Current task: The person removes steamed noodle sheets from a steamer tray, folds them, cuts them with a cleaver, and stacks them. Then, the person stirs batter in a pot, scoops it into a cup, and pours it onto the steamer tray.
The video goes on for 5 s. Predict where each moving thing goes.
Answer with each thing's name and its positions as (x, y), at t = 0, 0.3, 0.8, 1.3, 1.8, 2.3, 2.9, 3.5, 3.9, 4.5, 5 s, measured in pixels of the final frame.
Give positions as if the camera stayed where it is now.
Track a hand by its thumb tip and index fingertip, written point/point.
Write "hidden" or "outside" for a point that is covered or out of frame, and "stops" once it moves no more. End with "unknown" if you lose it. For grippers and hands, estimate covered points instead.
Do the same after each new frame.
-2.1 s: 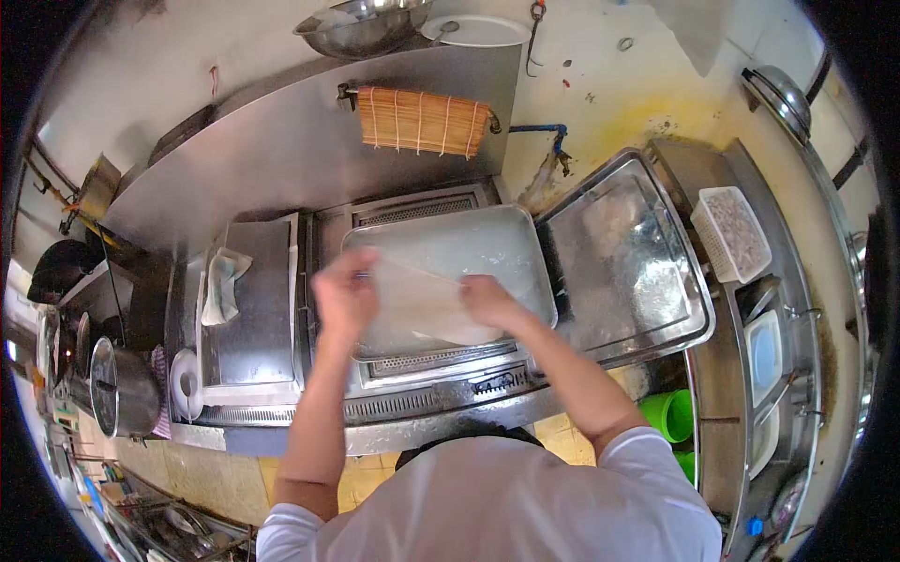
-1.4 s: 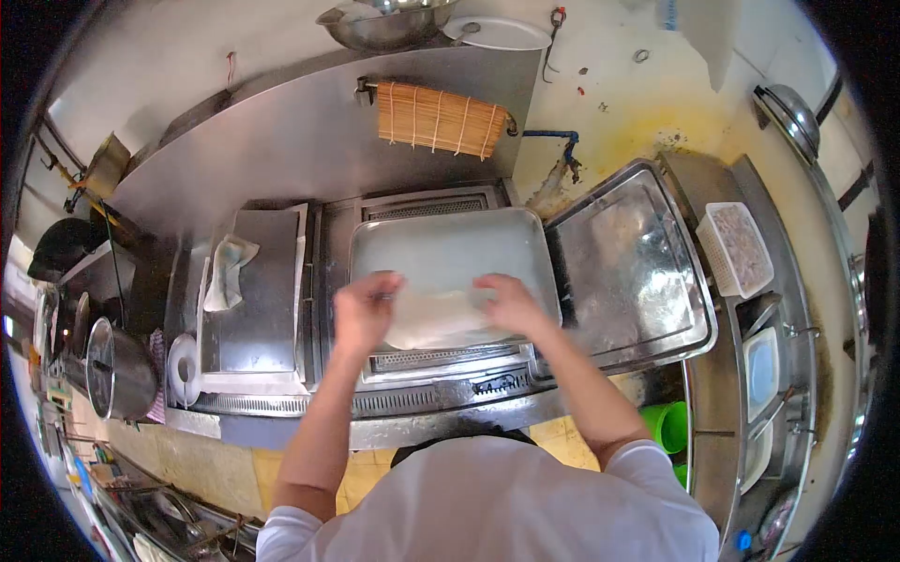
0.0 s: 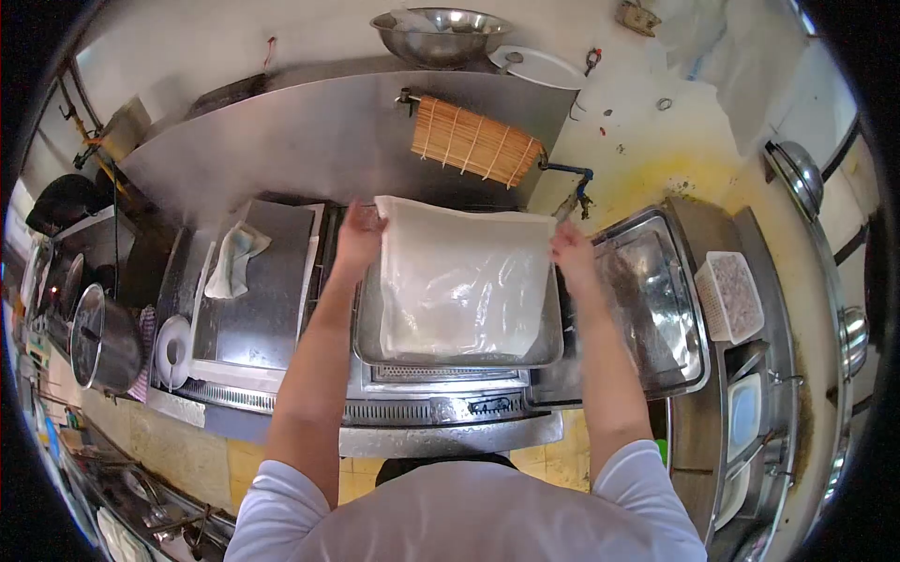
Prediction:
white steamed noodle sheet: (461, 281) (460, 292) (446, 299) (446, 299) (446, 299) hidden hidden hidden hidden hidden hidden
left hand: (383, 220)/(378, 209) (392, 339)/(396, 324) (396, 387)/(392, 371) (368, 484)/(357, 476) outside/(280, 560) outside outside outside outside outside outside
right hand: (557, 234)/(554, 231) (519, 338)/(512, 318) (490, 388)/(495, 373) (395, 463)/(383, 450) (290, 557)/(278, 548) outside outside outside outside outside outside

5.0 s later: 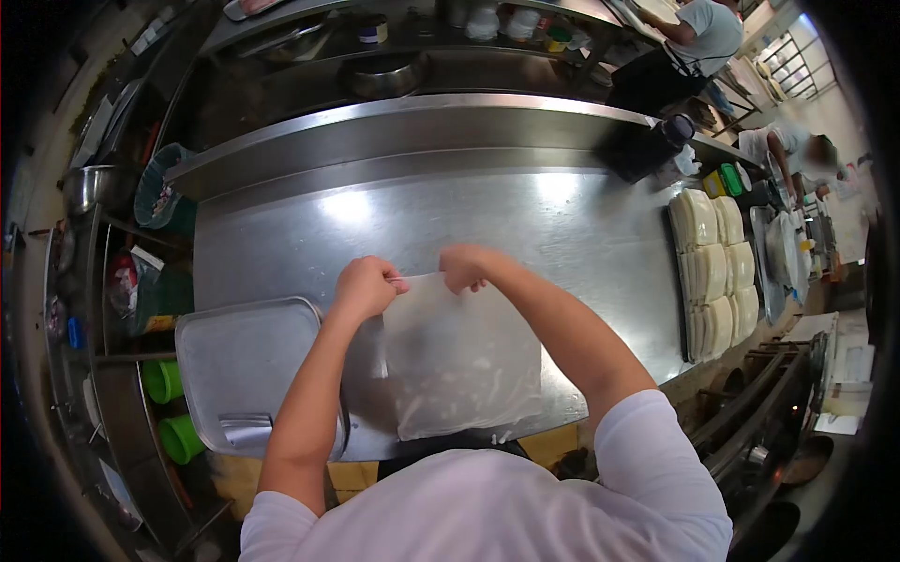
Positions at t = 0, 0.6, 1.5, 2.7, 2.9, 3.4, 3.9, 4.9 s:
translucent steamed noodle sheet: (461, 353) (463, 347) (459, 369) (462, 376) (467, 374) (462, 368) (469, 389) (475, 406)
left hand: (405, 288)/(395, 285) (403, 284)/(393, 280) (394, 388)/(390, 380) (402, 333)/(399, 327) (404, 333)/(402, 325) (407, 346)/(398, 339) (400, 404)/(392, 395) (398, 426)/(384, 409)
right hand: (460, 284)/(455, 282) (536, 274)/(534, 274) (516, 343)/(537, 313) (422, 331)/(418, 325) (488, 329)/(483, 328) (534, 330)/(529, 329) (557, 375)/(554, 371) (406, 412)/(407, 404)

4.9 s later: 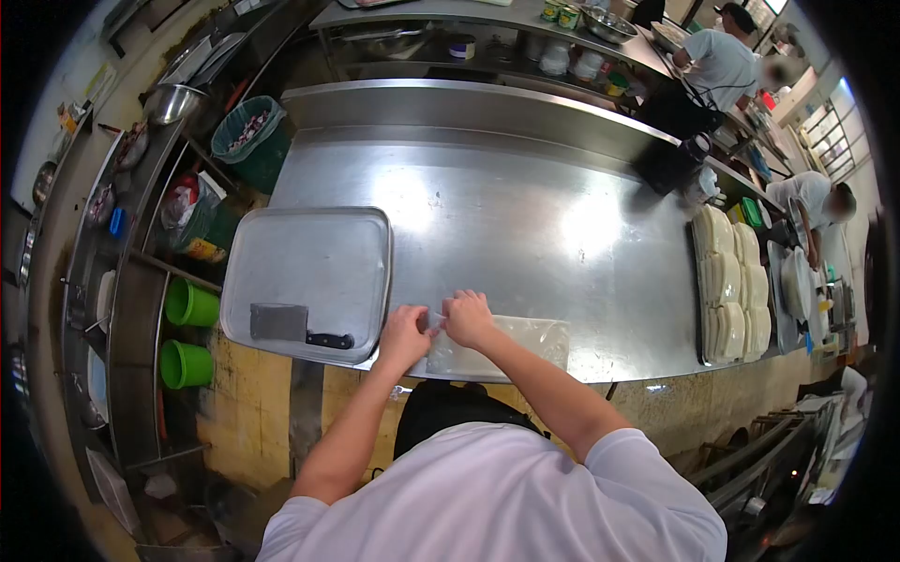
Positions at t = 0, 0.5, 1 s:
translucent steamed noodle sheet: (503, 348) (504, 346) (553, 361)
left hand: (435, 330)/(427, 310) (451, 332)/(441, 335) (520, 323)/(508, 324)
right hand: (444, 322)/(448, 315) (518, 363)/(522, 353) (568, 409)/(569, 401)

